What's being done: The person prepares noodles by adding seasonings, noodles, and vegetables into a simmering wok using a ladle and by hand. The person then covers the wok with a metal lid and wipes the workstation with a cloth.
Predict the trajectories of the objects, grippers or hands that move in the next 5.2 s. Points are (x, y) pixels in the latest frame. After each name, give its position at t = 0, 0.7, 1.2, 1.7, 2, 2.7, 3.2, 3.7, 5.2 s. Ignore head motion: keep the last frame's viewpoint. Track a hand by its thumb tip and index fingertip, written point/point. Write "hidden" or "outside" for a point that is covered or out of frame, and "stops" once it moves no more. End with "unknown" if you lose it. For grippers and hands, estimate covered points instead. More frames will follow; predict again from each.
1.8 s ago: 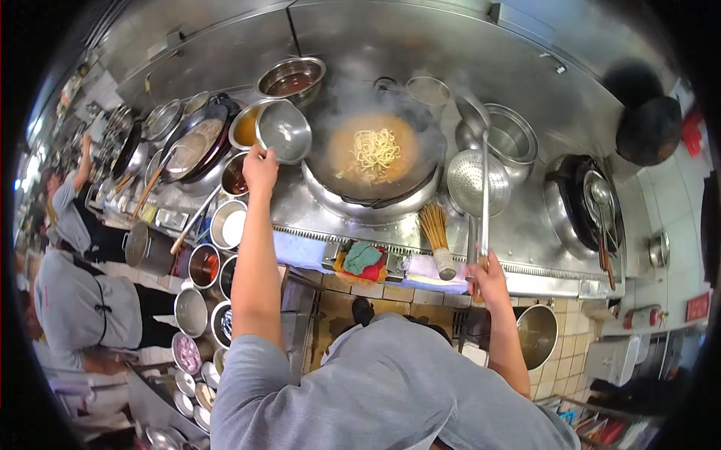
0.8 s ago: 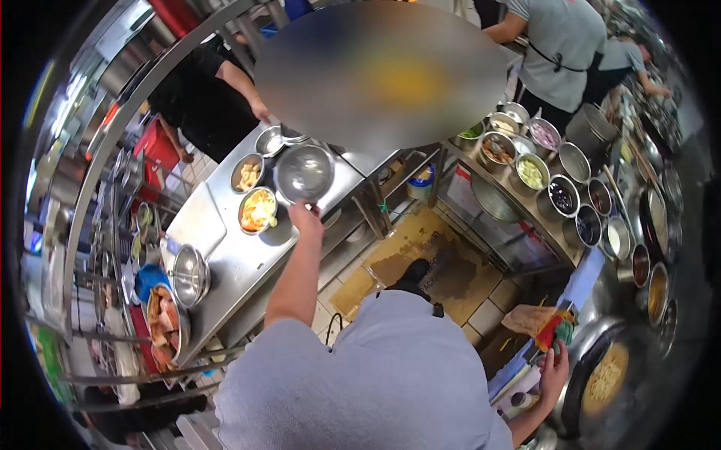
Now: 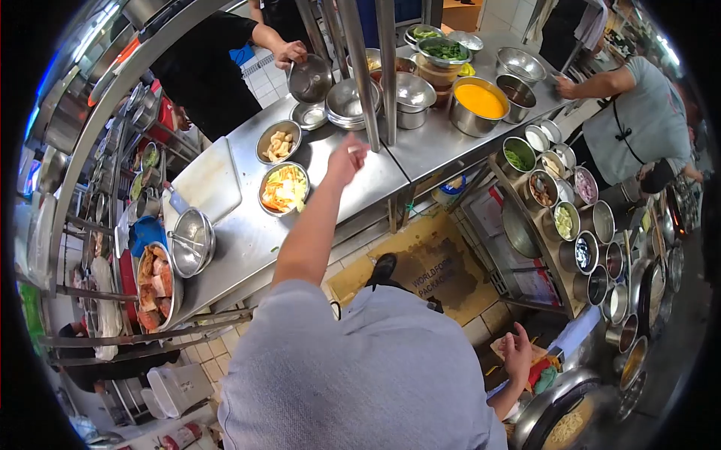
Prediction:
long metal ladle with wooden handle: hidden hidden outside outside (535, 445) (561, 436) (560, 432) (574, 434) outside
steel vegetable bowl: (284, 189) (344, 207) (569, 312) (617, 366) (615, 362) (617, 367) (614, 392) (606, 431) (551, 296)
chopped cabbage and carrots: (284, 189) (343, 207) (566, 307) (615, 362) (611, 357) (612, 360) (610, 383) (595, 429) (572, 421)
left hand: (350, 135)/(358, 143) (333, 226)/(334, 223) (553, 296)/(551, 295) (612, 346)/(611, 345) (611, 341)/(609, 340) (613, 346)/(612, 344) (613, 371)/(612, 368) (594, 425)/(597, 423) (534, 274)/(532, 275)
right hand: (508, 335)/(515, 325) (524, 369)/(534, 358) (445, 445)/(434, 442) outside outside (540, 431)/(535, 438) (539, 431)/(536, 430) (552, 423)/(551, 432) outside

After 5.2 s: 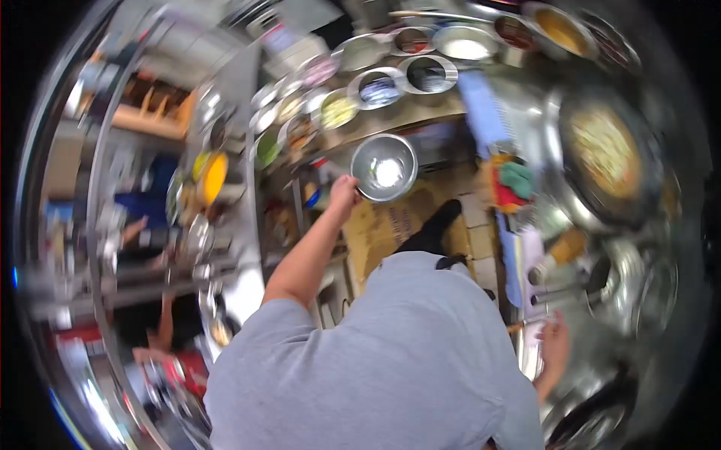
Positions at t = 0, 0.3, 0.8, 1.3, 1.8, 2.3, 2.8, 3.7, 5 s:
steel vegetable bowl: (384, 168) (266, 285) (224, 302) hidden hidden hidden hidden hidden hidden
metal wok lid with brass knob: hidden (350, 156) (350, 156) (369, 160) (374, 167) (438, 144) (644, 136) (617, 157) (615, 152)
left hand: (356, 182)/(356, 183) (277, 305)/(278, 303) (332, 254)/(323, 242) (363, 155)/(355, 149) (364, 159)/(361, 157) (439, 136)/(446, 132) (655, 106)/(654, 97) (636, 157)/(642, 140) (580, 181)/(565, 161)
right hand: (547, 324)/(554, 313) (561, 239)/(564, 218) (431, 267)/(432, 250) (440, 338)/(443, 339) (424, 314)/(426, 318) (443, 321)/(444, 321) (424, 327)/(424, 327) (403, 286)/(400, 287) (492, 241)/(496, 240)

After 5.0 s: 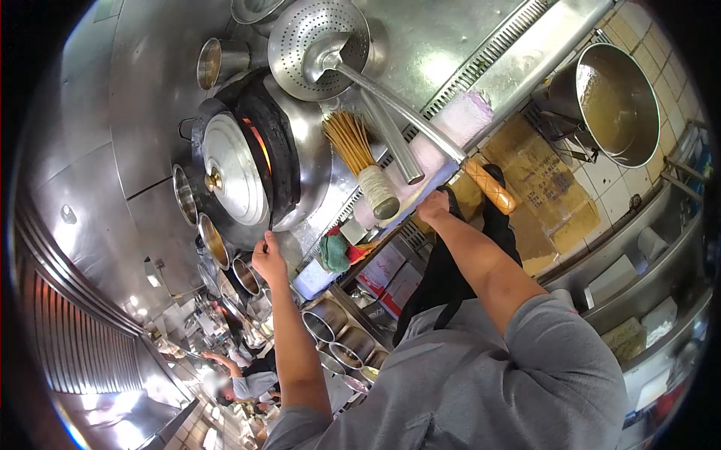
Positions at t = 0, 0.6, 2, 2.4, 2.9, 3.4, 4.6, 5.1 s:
pale orange towel: hidden hidden (374, 259) (385, 267) (392, 267) (381, 265) (386, 273) (393, 243)
left hand: (269, 232)/(271, 254) (268, 232)/(271, 253) (293, 282)/(273, 277) (374, 279)/(389, 270) (395, 313)/(405, 305) (379, 311)/(387, 308) (365, 310)/(372, 301) (382, 276)/(386, 271)
right hand: (420, 202)/(419, 192) (420, 202)/(421, 195) (389, 282)/(390, 279) (404, 309)/(402, 296) (461, 280)/(470, 275) (394, 337)/(396, 319) (361, 332)/(365, 330) (378, 314)/(381, 302)

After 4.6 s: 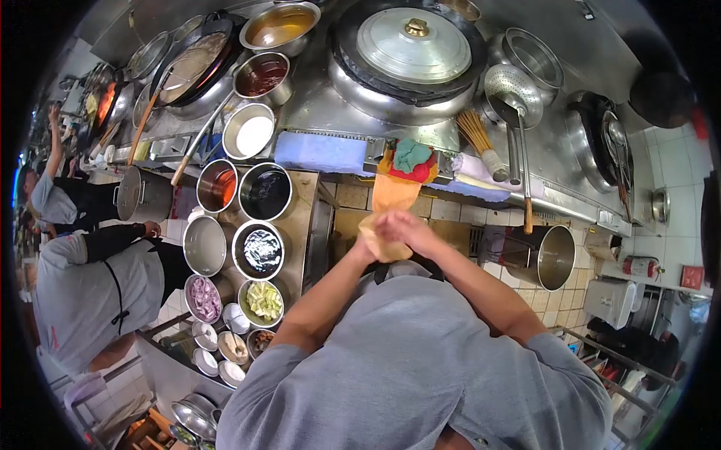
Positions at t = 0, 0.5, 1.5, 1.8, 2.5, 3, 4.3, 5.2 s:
long metal ladle with wooden handle: (525, 163) (525, 163) (525, 163) (525, 163) (525, 163) (530, 150) (545, 175) (553, 85)
pale orange towel: (391, 211) (395, 201) (395, 193) stops
green cloth: (411, 154) (411, 154) (421, 154) (399, 134) (328, 143) (322, 148) stops
red and yellow cloth: (412, 171) (412, 171) (412, 171) (412, 171) (412, 171) (418, 158) (549, 127) (425, 155)
left hand: (378, 217)/(387, 217) (384, 211)/(389, 211) (415, 164)/(409, 141) (394, 149)/(389, 126) (333, 151)/(325, 129) (430, 168)/(425, 153) (562, 126)/(549, 135) (433, 161)/(433, 137)
right hand: (390, 228)/(386, 230) (400, 229)/(391, 224) (454, 265)/(452, 267) (457, 255)/(454, 254) (485, 264)/(482, 264) (542, 199)/(535, 202) (559, 222)/(560, 219) (552, 97)/(552, 99)

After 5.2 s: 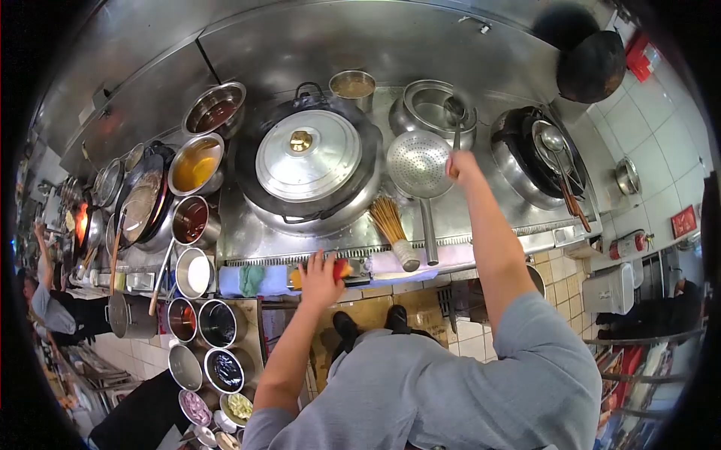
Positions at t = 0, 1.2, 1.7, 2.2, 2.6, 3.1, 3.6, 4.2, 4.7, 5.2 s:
long metal ladle with wooden handle: (456, 135) (437, 66) (451, 116) (453, 75) (452, 118) (451, 74) (453, 115) (353, 55) (460, 113) (427, 87)
left hand: (335, 278)/(330, 255) (304, 310)/(297, 304) (335, 389)/(331, 391) (309, 342)/(310, 343) (360, 279)/(361, 249) (539, 294)/(553, 238) (312, 341)/(316, 344) (305, 370)/(308, 370) (321, 388)/(321, 387) (304, 368)/(306, 368)
right hand: (451, 155)/(452, 158) (451, 54)/(453, 56) (454, 125)/(455, 125) (460, 92)/(463, 94) (461, 119)/(464, 120) (457, 84)/(458, 85) (465, 106)/(466, 107) (359, 44)/(364, 46) (464, 143)/(462, 140) (439, 73)/(443, 74)

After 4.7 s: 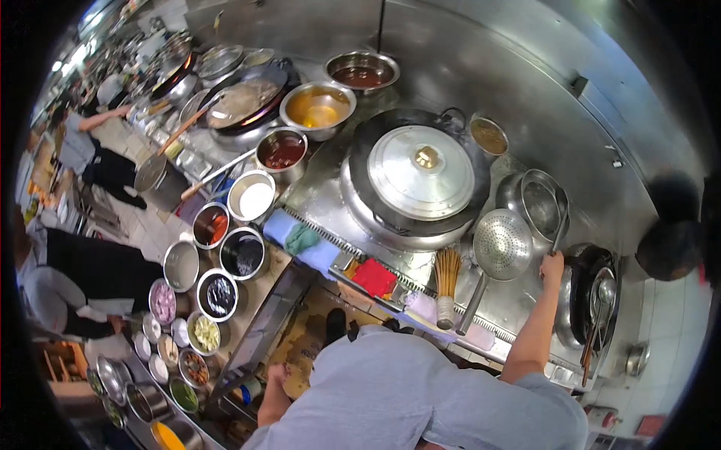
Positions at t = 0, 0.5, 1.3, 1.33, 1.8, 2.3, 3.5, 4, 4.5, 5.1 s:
long metal ladle with wooden handle: (560, 225) (551, 189) (525, 140) (534, 149) (559, 240) (574, 291) (547, 287) (560, 245) (578, 296) (545, 349)
perforated metal skimmer: (502, 244) (502, 244) (502, 244) (502, 244) (502, 244) (507, 249) (525, 251) (520, 251) (515, 255) (515, 255)
bamboo wok brush: (446, 287) (446, 287) (446, 287) (446, 287) (446, 287) (446, 287) (446, 287) (446, 287) (456, 285) (454, 272)
left hand: (286, 364)/(287, 363) (287, 339)/(288, 340) (281, 363)/(283, 365) (280, 364)/(283, 366) (406, 332)/(401, 328) (493, 306)/(492, 305) (504, 312)/(499, 309) (494, 308)/(490, 304) (477, 331)/(480, 313) (469, 303)/(472, 291)
right hand: (549, 253)/(549, 250) (573, 188)/(575, 190) (527, 180)/(528, 178) (534, 190)/(537, 187) (564, 246)/(565, 250) (574, 324)/(571, 317) (523, 347)/(538, 333) (560, 255)/(560, 258) (579, 333)/(574, 321) (534, 395)/(536, 386)

